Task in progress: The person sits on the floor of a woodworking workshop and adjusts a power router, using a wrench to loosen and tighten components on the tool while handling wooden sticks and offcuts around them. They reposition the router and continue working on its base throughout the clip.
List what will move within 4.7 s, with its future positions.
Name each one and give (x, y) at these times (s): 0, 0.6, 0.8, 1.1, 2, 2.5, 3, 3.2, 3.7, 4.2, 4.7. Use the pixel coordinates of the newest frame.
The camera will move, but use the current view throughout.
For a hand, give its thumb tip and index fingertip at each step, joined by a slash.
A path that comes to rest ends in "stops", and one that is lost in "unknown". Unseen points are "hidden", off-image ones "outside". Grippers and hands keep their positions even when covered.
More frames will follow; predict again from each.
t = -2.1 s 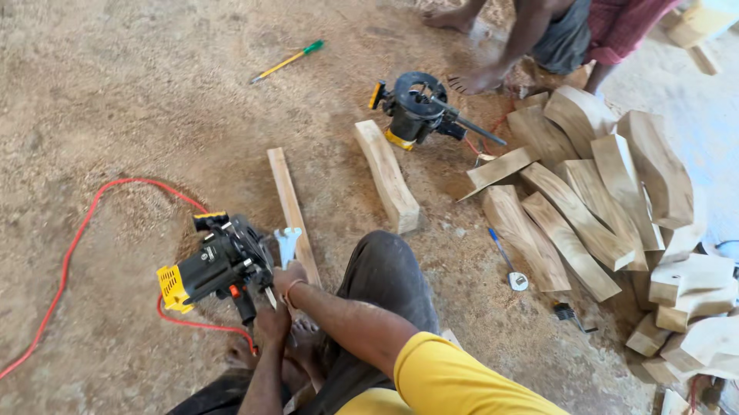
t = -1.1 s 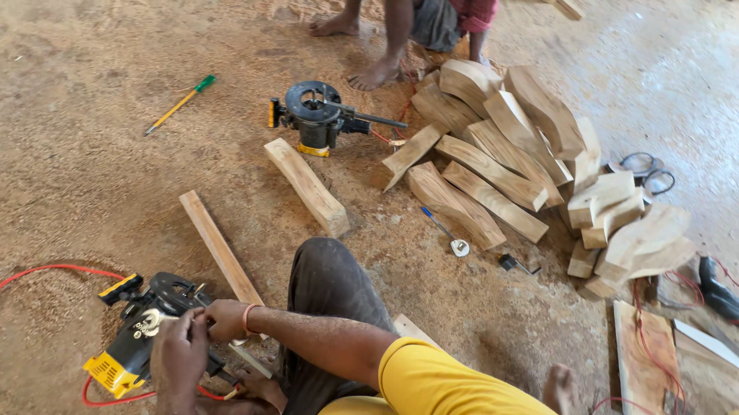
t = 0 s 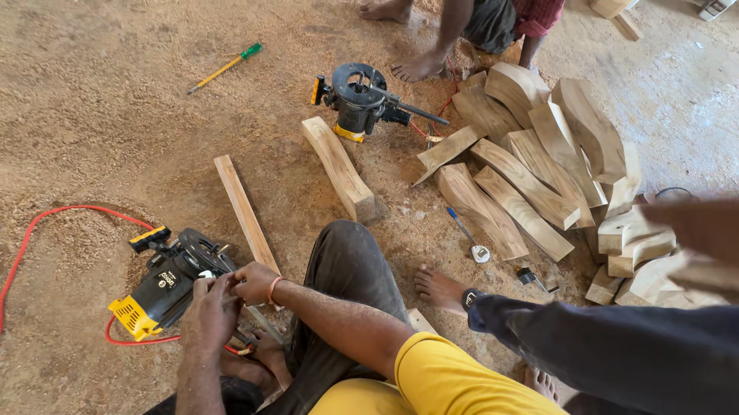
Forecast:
silver open-ended wrench: (231, 288) (249, 233) (251, 220) (239, 211) (281, 218) (270, 211) (178, 177) (180, 173) (217, 186) (201, 185) (182, 175)
silver open-ended wrench: (212, 281) (148, 215) (121, 187) (131, 203) (203, 236) (183, 197) hidden hidden hidden hidden hidden
left hand: (237, 299)/(230, 278) (214, 251)/(212, 248) (142, 182)/(145, 209) (132, 194)/(154, 217) (222, 243)/(218, 252) (165, 172)/(184, 188) (152, 155)/(184, 177) (146, 155)/(183, 175) (140, 151)/(175, 166) (139, 155)/(153, 153) (170, 201)/(184, 195)
right hand: (231, 294)/(225, 288) (251, 240)/(250, 244) (262, 235)/(258, 225) (258, 215)/(256, 210) (295, 216)/(290, 216) (284, 209)/(277, 207) (174, 159)/(172, 156) (175, 175)/(173, 171) (216, 196)/(220, 197) (205, 173)/(203, 175) (170, 165)/(182, 169)

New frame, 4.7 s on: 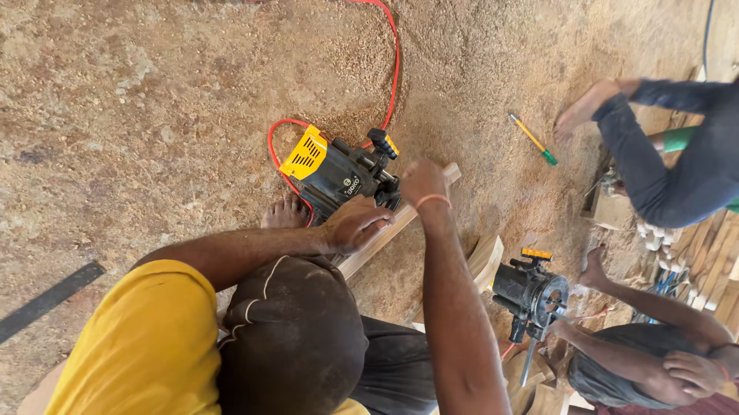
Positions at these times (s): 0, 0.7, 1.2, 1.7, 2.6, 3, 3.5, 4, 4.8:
silver open-ended wrench: (402, 184) (389, 191) (379, 195) (419, 203) hidden hidden (364, 204) (416, 189) (358, 218)
left hand: (384, 226)/(389, 224) (412, 150)/(413, 148) (426, 114)/(419, 119) (415, 167)/(396, 179) (406, 186)/(410, 176) (427, 151)/(418, 146) (418, 131)/(416, 127) (400, 194)/(404, 191) (426, 139)/(420, 137)
right hand: (412, 173)/(408, 183) (429, 151)/(415, 165) (379, 182)/(377, 203) (455, 196)/(438, 215) (407, 174)/(414, 182) (436, 145)/(423, 159) (400, 212)/(390, 219) (466, 183)/(455, 199) (390, 209)/(388, 229)

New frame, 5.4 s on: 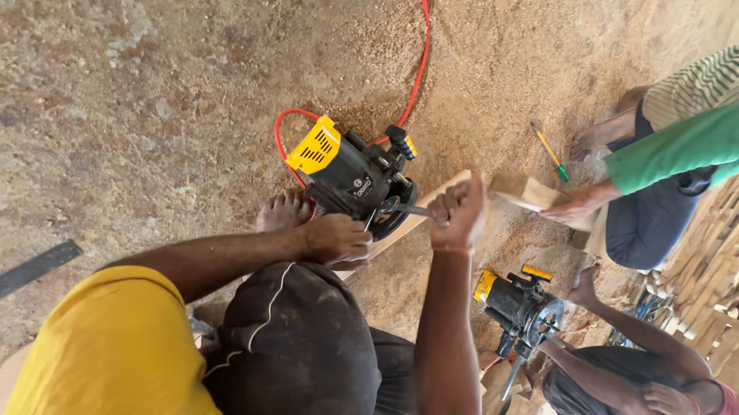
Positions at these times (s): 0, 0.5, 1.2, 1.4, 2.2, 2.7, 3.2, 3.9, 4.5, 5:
black and yellow power router: (346, 175) (346, 175) (346, 175) (346, 175) (346, 175) (346, 175) (346, 175) (346, 175) (329, 186) (319, 181)
silver open-ended wrench: (420, 211) (427, 193) (368, 238) (379, 247) (362, 277) (375, 288) stops
silver open-ended wrench: (369, 221) (364, 225) (393, 182) (398, 180) (416, 173) stops
small dark router bit: hidden hidden hidden hidden hidden hidden hidden hidden (383, 233) (384, 270)
left hand: (368, 266)/(356, 253) (354, 273)/(345, 258) (447, 158)/(437, 143) (435, 184)/(428, 176) (379, 214)/(376, 208) (377, 211)/(379, 206) (372, 212)/(372, 207) (370, 209)/(373, 203) (344, 210)/(346, 206) (343, 208)/(359, 196)
right hand: (485, 176)/(466, 197) (473, 140)/(457, 165) (354, 251)/(352, 261) (370, 282)/(366, 293) (372, 255)/(371, 262) (390, 208)/(381, 210) (381, 213)/(378, 209) (378, 217)/(377, 212) (387, 228)/(383, 226) (390, 262)/(394, 264)

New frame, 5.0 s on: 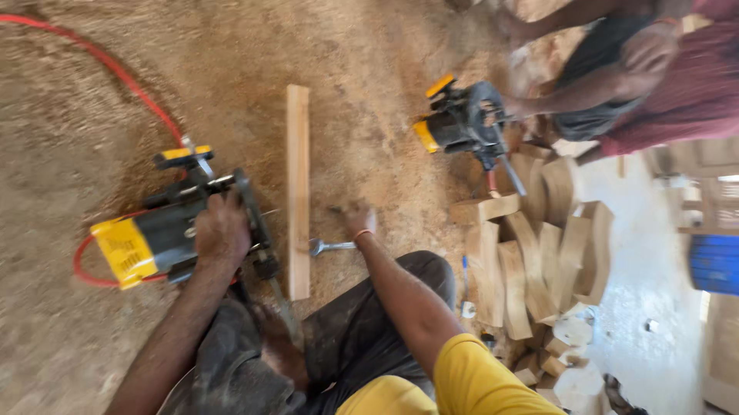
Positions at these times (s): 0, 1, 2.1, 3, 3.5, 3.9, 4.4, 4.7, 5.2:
black and yellow power router: (173, 236) (188, 218) (185, 216) (174, 212) (167, 220) (167, 220) (167, 220) (167, 220) (179, 220)
small dark router bit: (336, 210) (332, 164) (332, 164) (334, 154) (287, 215) (328, 241) (356, 224) (367, 217) hidden
thin metal router bit: hidden hidden hidden hidden (313, 234) (312, 231) (310, 227) (314, 220) (319, 209)
left hand: (242, 215)/(241, 194) (223, 213)/(249, 187) (256, 203)/(251, 197) (260, 198)/(257, 188) (305, 210)/(308, 213) (269, 191)/(275, 191) (294, 238)/(291, 221) (257, 214)/(253, 205) (249, 214)/(248, 193)
right hand: (336, 198)/(342, 195) (257, 245)/(258, 228) (275, 186)/(271, 186) (334, 149)/(338, 158) (316, 210)/(306, 218) (330, 224)/(328, 236) (318, 234)/(317, 242) (359, 224)/(363, 224) (319, 193)/(308, 191)

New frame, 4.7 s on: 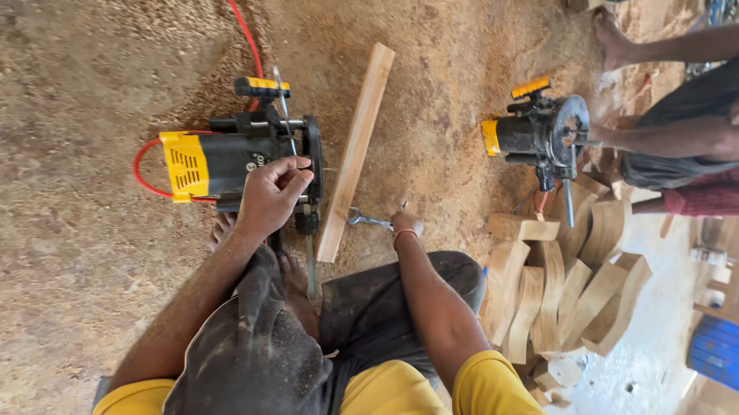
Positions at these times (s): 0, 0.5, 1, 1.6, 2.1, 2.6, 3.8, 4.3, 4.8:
black and yellow power router: (234, 165) (241, 161) (240, 150) (232, 146) (232, 149) (241, 163) stops
small dark router bit: (404, 206) hidden hidden hidden hidden (388, 192) stops
thin metal router bit: (357, 195) (363, 185) hidden hidden hidden (342, 166) (313, 165) (313, 162) (322, 170)
left hand: (311, 175)/(308, 164) (299, 172)/(304, 150) (314, 161)/(316, 135) (317, 151)/(315, 137) (314, 158)/(313, 137) (306, 174)/(302, 151) (299, 178)/(295, 152) stops
right hand: (393, 210)/(396, 211) (368, 169)/(358, 164) (341, 133)/(346, 139) (342, 134)/(340, 133) (334, 140)/(332, 139) (355, 150)/(356, 142) (320, 156)/(306, 157) (315, 158)/(316, 161) (335, 156)/(327, 159)

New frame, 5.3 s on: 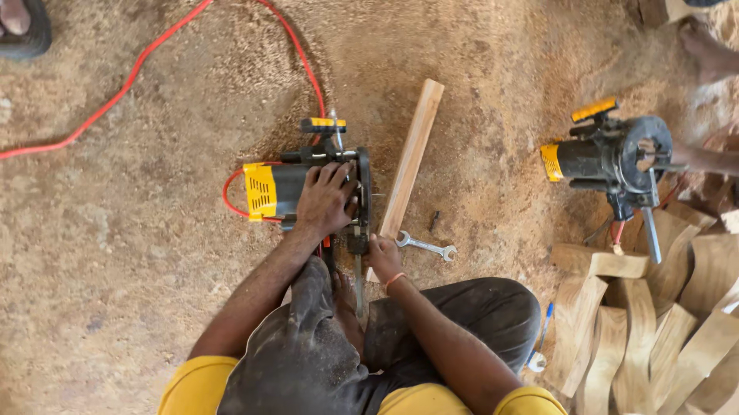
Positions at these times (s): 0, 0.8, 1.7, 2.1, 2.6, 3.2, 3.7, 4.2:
silver open-ended wrench: (426, 246) (428, 244) (391, 198) (372, 201) (389, 114) (376, 200) (384, 163) (384, 109)
silver open-ended wrench: (337, 131) (340, 157) hidden hidden (354, 197) (364, 205) (365, 197) (365, 198)
left hand: (354, 202)/(352, 184) (348, 120)/(346, 114) (378, 96)/(378, 89) (378, 88)/(381, 87) (383, 239)/(383, 231) (382, 249)/(385, 240) (386, 228)/(392, 218) (387, 247)/(390, 233)
right hand: (370, 232)/(364, 245) (440, 217)/(439, 222) (404, 205)/(404, 204) (380, 204)/(376, 209) (386, 110)/(399, 76) (377, 191)/(378, 192) (382, 158)/(383, 158) (382, 106)/(386, 87)

